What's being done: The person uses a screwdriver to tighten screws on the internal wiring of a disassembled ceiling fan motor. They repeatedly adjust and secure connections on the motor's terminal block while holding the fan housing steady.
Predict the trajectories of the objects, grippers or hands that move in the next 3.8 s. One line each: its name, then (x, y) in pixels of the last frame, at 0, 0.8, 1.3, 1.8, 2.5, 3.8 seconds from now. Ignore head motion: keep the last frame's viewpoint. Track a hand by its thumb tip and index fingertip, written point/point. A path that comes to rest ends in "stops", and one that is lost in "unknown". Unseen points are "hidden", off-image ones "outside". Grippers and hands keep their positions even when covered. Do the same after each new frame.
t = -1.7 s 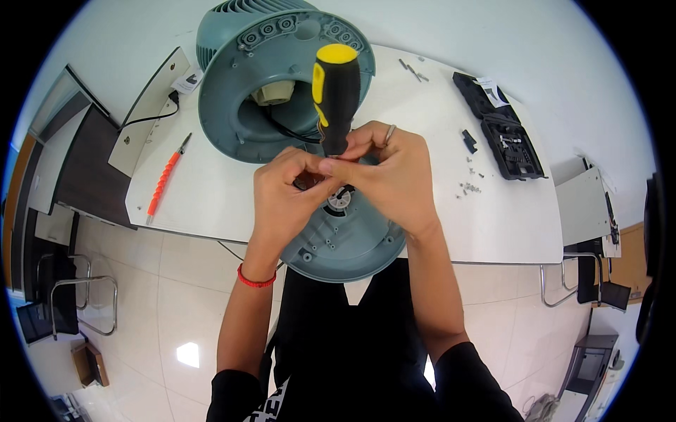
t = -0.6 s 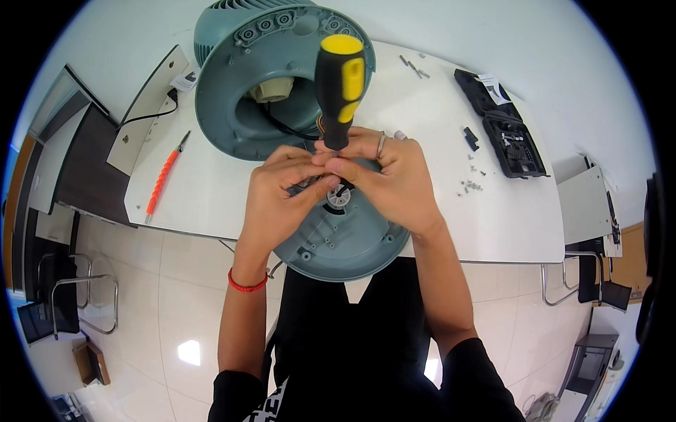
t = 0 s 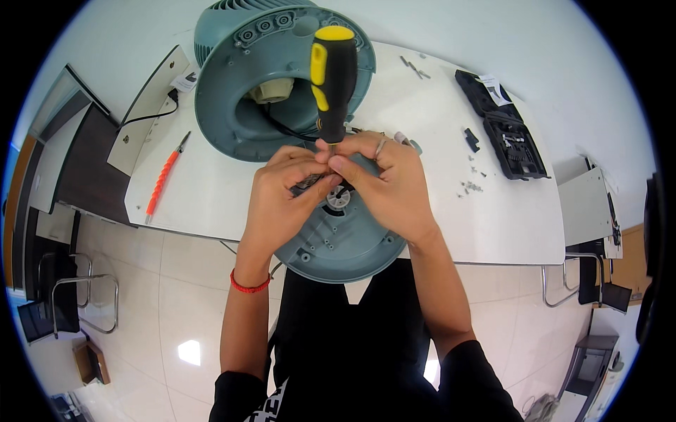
black and yellow screwdriver: (333, 99) (329, 114) (371, 112) (454, 116) (566, 207) (417, 116)
left hand: (332, 179)/(329, 168) (330, 182)/(322, 169) (338, 187)/(334, 168) (333, 197)/(336, 177) (460, 212)/(462, 205) (353, 174)/(359, 161)
right hand: (330, 166)/(332, 153) (327, 170)/(335, 150) (342, 140)/(351, 93) (448, 114)/(457, 77) (563, 200)/(598, 170) (387, 129)/(417, 88)

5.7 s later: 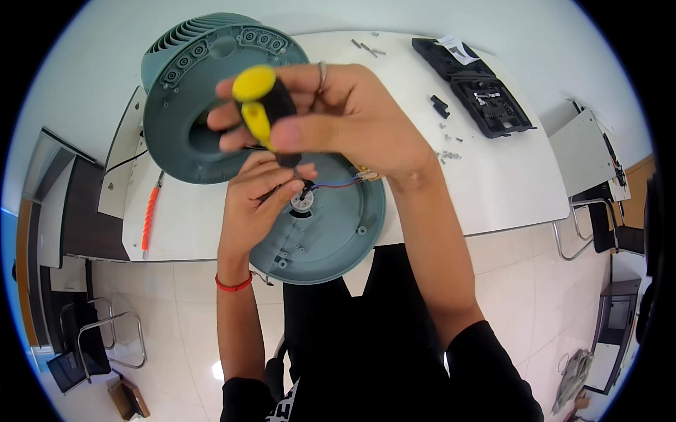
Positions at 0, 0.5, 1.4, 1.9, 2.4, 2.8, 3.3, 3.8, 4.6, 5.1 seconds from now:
black and yellow screwdriver: (275, 127) (255, 124) (292, 112) (283, 121) (294, 120) (282, 122) (271, 134) (269, 115) stops
left hand: (298, 191)/(296, 180) (294, 188)/(293, 174) (302, 184)/(300, 172) (296, 182)/(304, 170) (293, 171)/(295, 160) (301, 183)/(305, 170) (302, 184)/(302, 174) (302, 186)/(301, 173) (303, 184)/(295, 178) (303, 184)/(301, 175)
right hand: (252, 159)/(238, 96) (284, 176)/(295, 166) (297, 176)/(297, 137) (264, 97)/(264, 48) (271, 93)/(272, 52) (274, 100)/(257, 60) (246, 137)/(242, 73) (253, 116)/(244, 68) (265, 104)/(229, 78) (259, 116)/(242, 73)

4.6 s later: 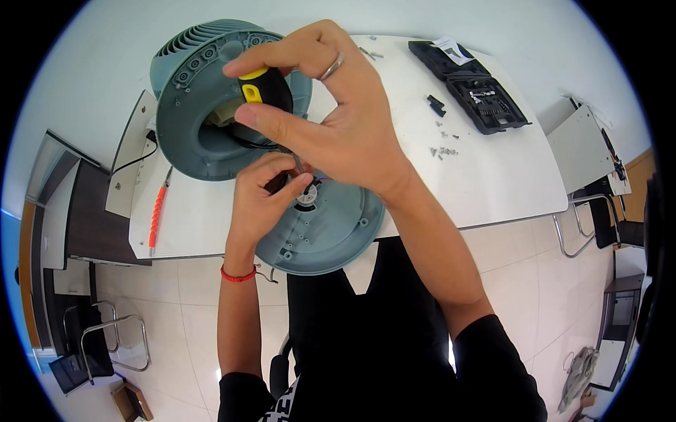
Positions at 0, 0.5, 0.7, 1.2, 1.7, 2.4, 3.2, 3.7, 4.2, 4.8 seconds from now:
black and yellow screwdriver: (275, 108) (277, 108) (276, 107) (276, 110) (274, 104) (271, 109) (267, 103) (268, 109) (416, 54) (593, 191)
left hand: (308, 179)/(301, 174) (309, 179)/(307, 170) (306, 179)/(307, 172) (307, 180)/(294, 177) (308, 174)/(295, 173) (299, 171)/(292, 160) (301, 174)/(290, 169) (299, 169)/(293, 157) (307, 170)/(304, 146) (449, 214)/(453, 207)
right hand: (277, 99)/(246, 74) (270, 110)/(257, 71) (272, 106)/(257, 65) (270, 148)/(274, 89) (295, 156)/(300, 128) (297, 164)/(300, 155) (295, 163)/(294, 147) (302, 154)/(299, 142) (363, 112)/(364, 90) (554, 197)/(558, 167)

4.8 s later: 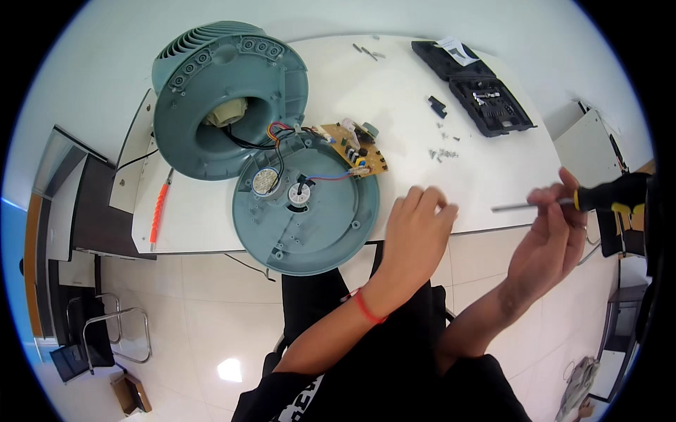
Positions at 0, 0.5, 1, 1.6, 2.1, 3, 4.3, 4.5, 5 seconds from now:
black and yellow screwdriver: (597, 197) (575, 216) (558, 251) (554, 254) (545, 252) (528, 229) (505, 212) (495, 207) (477, 206)
white plastic disc: (299, 194) (299, 194) (299, 194) (298, 183) (339, 177) (346, 183) stops
left hand: (446, 217)/(450, 210) (467, 201)/(462, 196) (285, 211)/(299, 178) (288, 198)/(299, 173) (330, 194)/(344, 167) (220, 274)/(221, 254) (285, 373)/(268, 359) stops
right hand: (555, 203)/(561, 170) (557, 237)/(570, 201) (546, 263)/(548, 231) (546, 263)/(544, 241) (540, 262)/(535, 235) (540, 240)/(531, 210) (520, 209)/(516, 200) (512, 204)/(506, 192) (495, 207)/(490, 190)

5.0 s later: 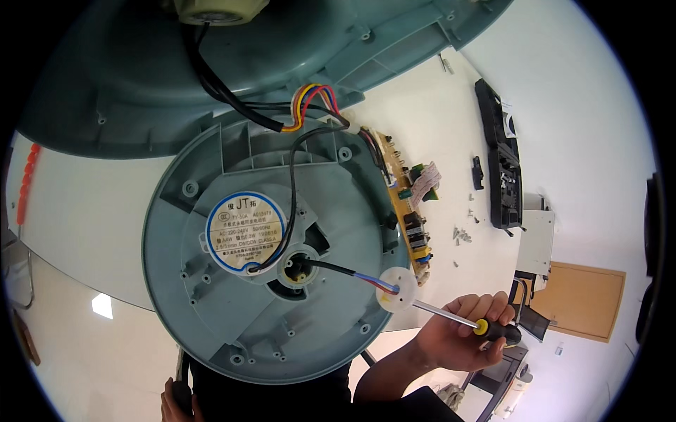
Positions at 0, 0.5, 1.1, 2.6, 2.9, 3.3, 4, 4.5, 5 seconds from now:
black and yellow screwdriver: (485, 328) (484, 327) (488, 337) (486, 326) (487, 331) (480, 330) (479, 320) stops
white plastic disc: (396, 289) (396, 289) (396, 289) (396, 289) (396, 289) (396, 289) (381, 267) stops
right hand: (505, 345)/(504, 320) (504, 344)/(500, 321) (506, 356)/(506, 332) (504, 347)/(501, 326) (503, 353)/(504, 335) (497, 354)/(498, 335) (496, 346)/(499, 324) stops

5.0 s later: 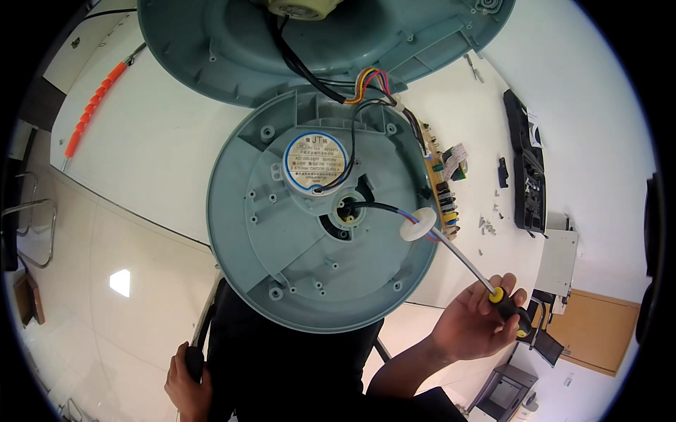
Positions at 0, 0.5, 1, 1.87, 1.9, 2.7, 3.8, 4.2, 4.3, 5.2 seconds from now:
black and yellow screwdriver: (500, 298) (494, 290) (491, 288) (494, 298) (494, 299) (496, 306) (474, 303) (471, 301) (470, 301) (474, 306)
white plastic disc: (417, 225) (415, 229) (413, 231) (411, 222) (411, 223) (357, 206) stops
right hand: (517, 322)/(516, 304) (514, 311)/(511, 293) (511, 307)/(508, 288) (511, 323)/(510, 303) (511, 324)/(510, 303) (514, 332)/(514, 309) (495, 335)/(497, 311) (490, 336)/(492, 308) (489, 336)/(492, 308) (489, 339)/(493, 320)

